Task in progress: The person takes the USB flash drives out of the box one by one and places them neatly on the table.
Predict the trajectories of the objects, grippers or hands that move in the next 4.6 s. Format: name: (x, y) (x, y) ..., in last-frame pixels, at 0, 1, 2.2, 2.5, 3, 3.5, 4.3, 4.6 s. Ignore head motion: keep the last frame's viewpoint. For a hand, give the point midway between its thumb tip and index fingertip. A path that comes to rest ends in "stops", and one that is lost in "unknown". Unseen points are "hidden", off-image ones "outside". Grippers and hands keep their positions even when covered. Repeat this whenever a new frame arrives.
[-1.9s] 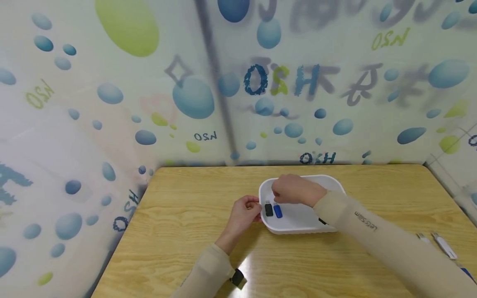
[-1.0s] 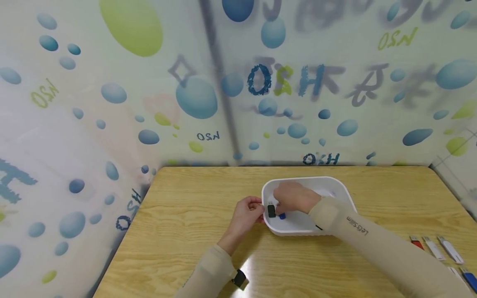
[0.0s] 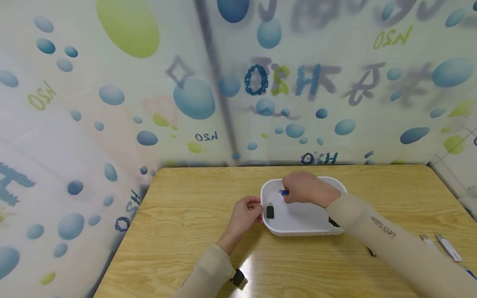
small blue USB flash drive: (285, 192) (324, 190) (377, 231) (386, 248) (391, 267) (391, 273) (391, 278) (391, 281)
right hand: (284, 198) (322, 198) (372, 238) (380, 255) (385, 275) (386, 284) (381, 270) (365, 243)

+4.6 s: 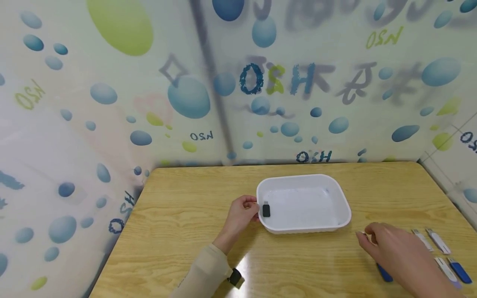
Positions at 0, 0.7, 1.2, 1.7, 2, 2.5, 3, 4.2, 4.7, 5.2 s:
short black USB flash drive: (266, 209) (266, 209) (266, 209) (266, 209) (266, 209) (272, 211) (275, 210) (287, 188) (316, 194) (339, 217)
right hand: (359, 239) (288, 203) (269, 195) (262, 199) (260, 203) (264, 205) (266, 205) (286, 194) (313, 200) (336, 224)

